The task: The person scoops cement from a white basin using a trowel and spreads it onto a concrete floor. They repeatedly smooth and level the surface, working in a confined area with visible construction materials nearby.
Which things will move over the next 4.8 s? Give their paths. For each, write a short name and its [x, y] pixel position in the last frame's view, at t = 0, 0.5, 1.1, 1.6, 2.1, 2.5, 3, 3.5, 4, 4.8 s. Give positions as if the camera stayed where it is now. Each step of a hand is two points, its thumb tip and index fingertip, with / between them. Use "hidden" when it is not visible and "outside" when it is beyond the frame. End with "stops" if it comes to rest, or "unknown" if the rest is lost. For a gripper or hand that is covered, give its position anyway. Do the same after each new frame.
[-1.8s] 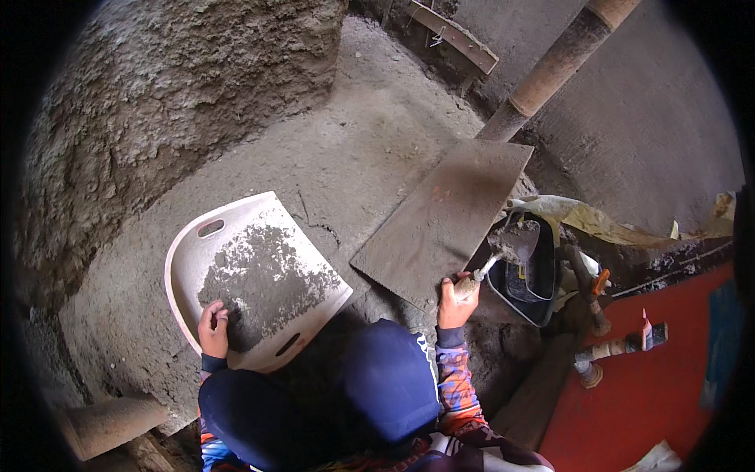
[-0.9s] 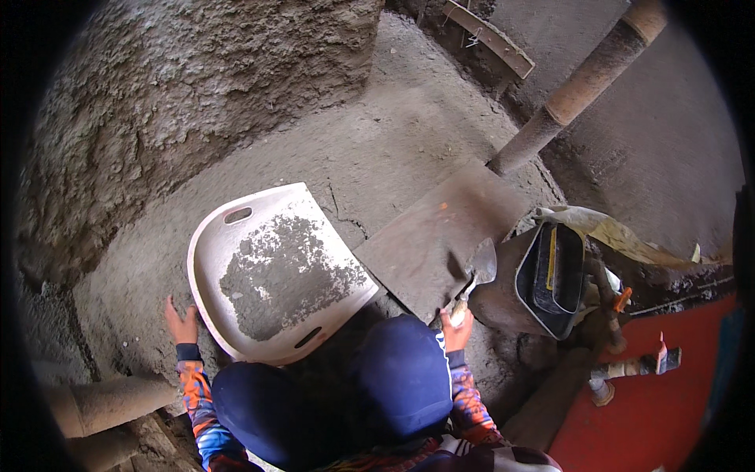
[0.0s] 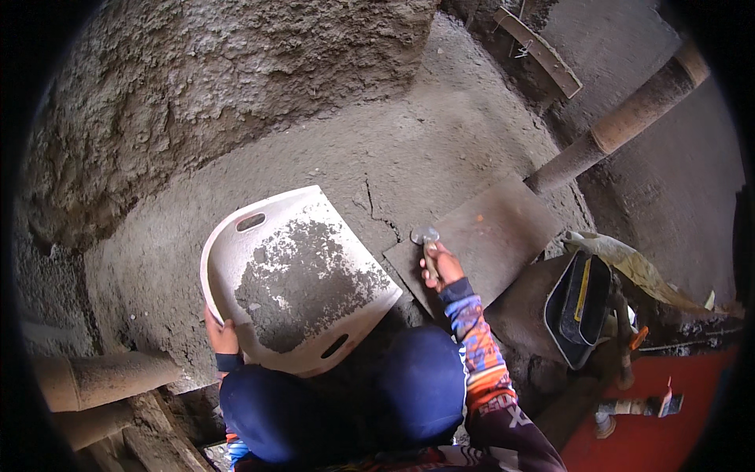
metal trowel with wooden handle: [427, 245] [426, 219] [403, 255] [437, 253] [406, 240] [404, 228] [428, 224] [435, 210] [401, 238] [417, 204]
right hand: [428, 250]/[426, 238] [422, 220]/[429, 209] [414, 285]/[413, 263] [442, 257]/[435, 253] [412, 249]/[409, 239] [405, 228]/[406, 218] [431, 249]/[435, 230] [438, 227]/[440, 211] [415, 267]/[412, 247] [412, 217]/[414, 206]

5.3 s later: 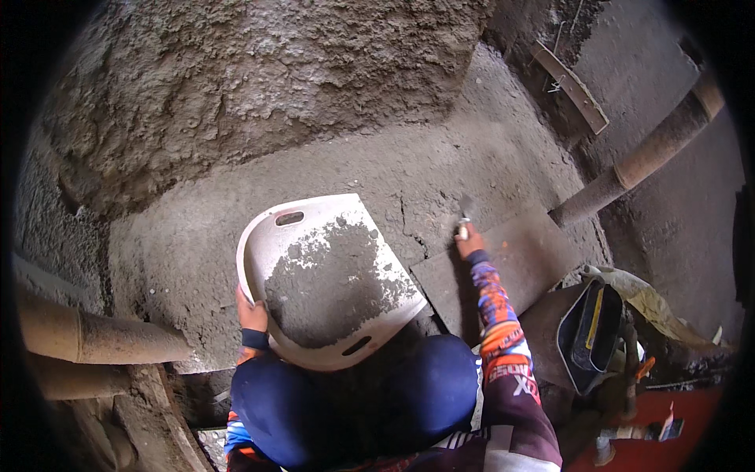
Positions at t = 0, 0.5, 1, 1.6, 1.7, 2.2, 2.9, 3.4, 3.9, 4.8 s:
metal trowel with wooden handle: [465, 218] [475, 213] [485, 250] [475, 232] [477, 227] [417, 254] [484, 219] [444, 254] [467, 231] [467, 240]
right hand: [456, 235]/[464, 221] [466, 238]/[475, 222] [483, 264]/[482, 261] [469, 232]/[467, 231] [472, 231]/[471, 229] [431, 276]/[430, 261] [476, 234]/[486, 229] [450, 274]/[453, 262] [460, 245]/[464, 239] [471, 242]/[460, 245]

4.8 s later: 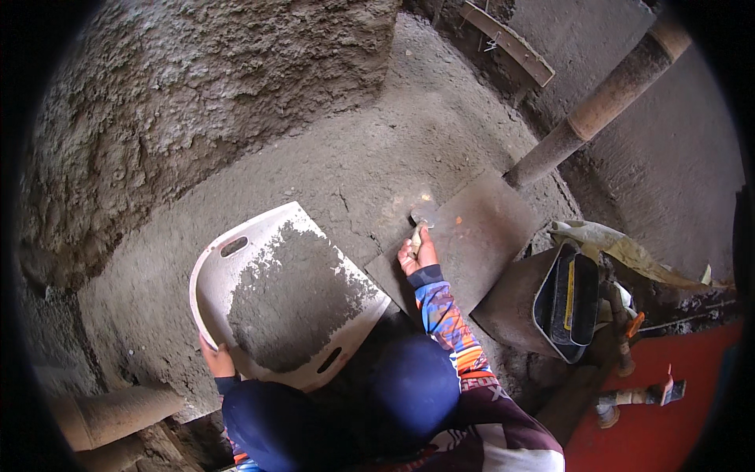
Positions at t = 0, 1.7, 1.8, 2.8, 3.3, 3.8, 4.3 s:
metal trowel with wooden handle: [420, 225] [433, 191] [437, 192] [435, 191] [433, 198] [418, 263] [430, 289]
right hand: [425, 227]/[414, 232] [426, 206]/[436, 199] [429, 207]/[440, 198] [425, 205]/[436, 193] [429, 209]/[437, 200] [424, 290]/[430, 274] [438, 319]/[434, 320]

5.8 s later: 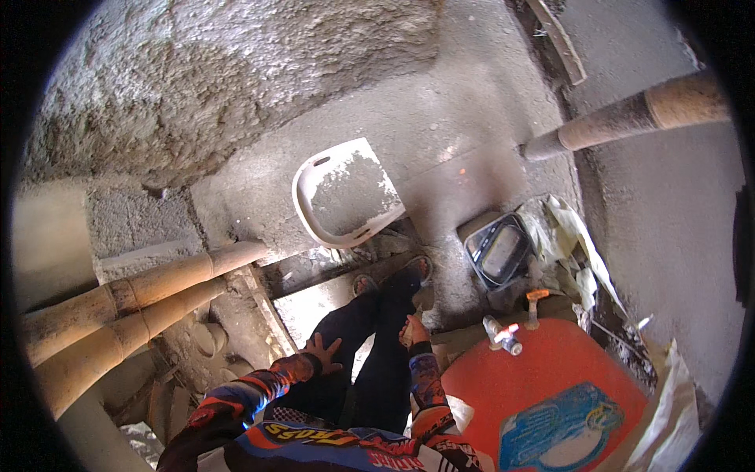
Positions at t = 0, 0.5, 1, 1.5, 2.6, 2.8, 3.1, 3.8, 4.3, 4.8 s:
white plastic basin: [347, 195] [347, 195] [347, 195] [348, 194] [360, 180] [368, 183] stops
metal trowel with wooden handle: [419, 310] [428, 287] [433, 290] [416, 305] [410, 301] [413, 296] [437, 263] [499, 193] [503, 154] [492, 138]
left hand: [343, 367]/[338, 338] [339, 348]/[322, 325] [351, 287]/[338, 285] [367, 249]/[360, 231] [386, 206]/[385, 201] [393, 222]/[396, 211] [386, 271]/[387, 259] [360, 258]/[357, 254] [408, 251]/[404, 245] [426, 274]/[416, 269]
right hand: [410, 314]/[408, 321] [417, 297]/[413, 301] [417, 312]/[419, 313] [404, 324]/[405, 323] [393, 320]/[396, 320] [395, 316]/[398, 316] [418, 285]/[423, 285] [501, 197]/[491, 202] [496, 152]/[502, 160] [487, 138]/[492, 145]

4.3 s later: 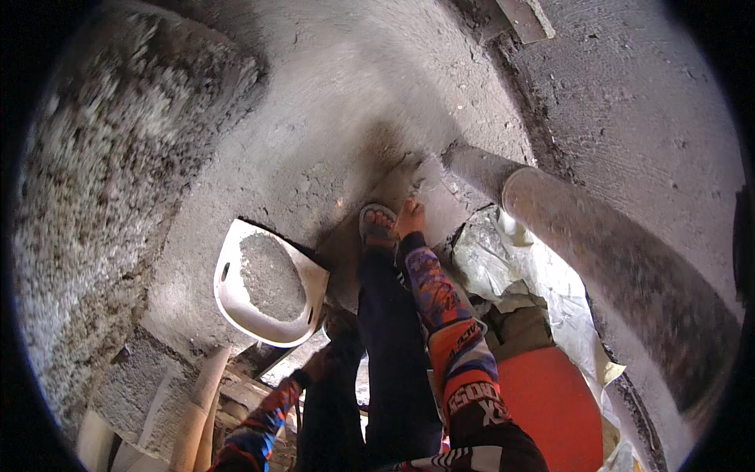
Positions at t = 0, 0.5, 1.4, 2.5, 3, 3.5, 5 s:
metal trowel with wooden handle: [415, 191] [396, 158] [465, 131] [422, 166] [394, 157] [396, 184] [416, 207]
left hand: [338, 364]/[333, 349] [359, 400]/[351, 384] [368, 402]/[364, 390] [370, 400]/[368, 389] [371, 402]/[371, 386] [358, 401]/[358, 389] [332, 368]/[330, 351]
right hand: [404, 197]/[417, 197] [388, 163]/[399, 168] [440, 131]/[451, 141] [415, 169]/[419, 167] [389, 175]/[397, 163] [384, 197]/[389, 194] [408, 230]/[416, 227]

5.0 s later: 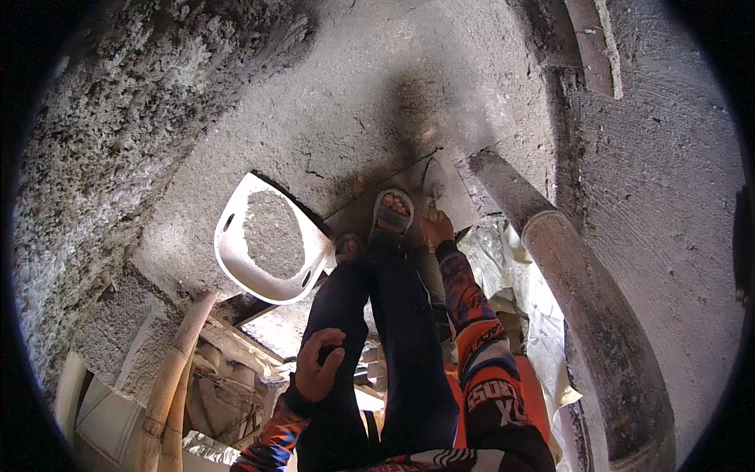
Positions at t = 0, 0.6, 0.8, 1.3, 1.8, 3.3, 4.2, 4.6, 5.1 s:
metal trowel with wooden handle: [433, 198] [454, 285] [445, 304] [470, 222] [473, 140] [501, 90] [504, 68] [493, 65] [439, 50]
left hand: [339, 350]/[338, 334] [335, 355]/[335, 341] [332, 352]/[333, 338] [334, 317]/[334, 298] [293, 217]/[285, 200] [275, 233]/[260, 226] [283, 261]/[268, 259] [288, 266]/[273, 263] [294, 269]/[278, 267]
right hand: [421, 219]/[428, 217] [440, 310]/[458, 299] [431, 322]/[451, 315] [454, 243]/[465, 239] [473, 146]/[468, 162] [497, 93]/[492, 105] [502, 69]/[501, 85] [496, 62]/[489, 78] [448, 60]/[440, 71]

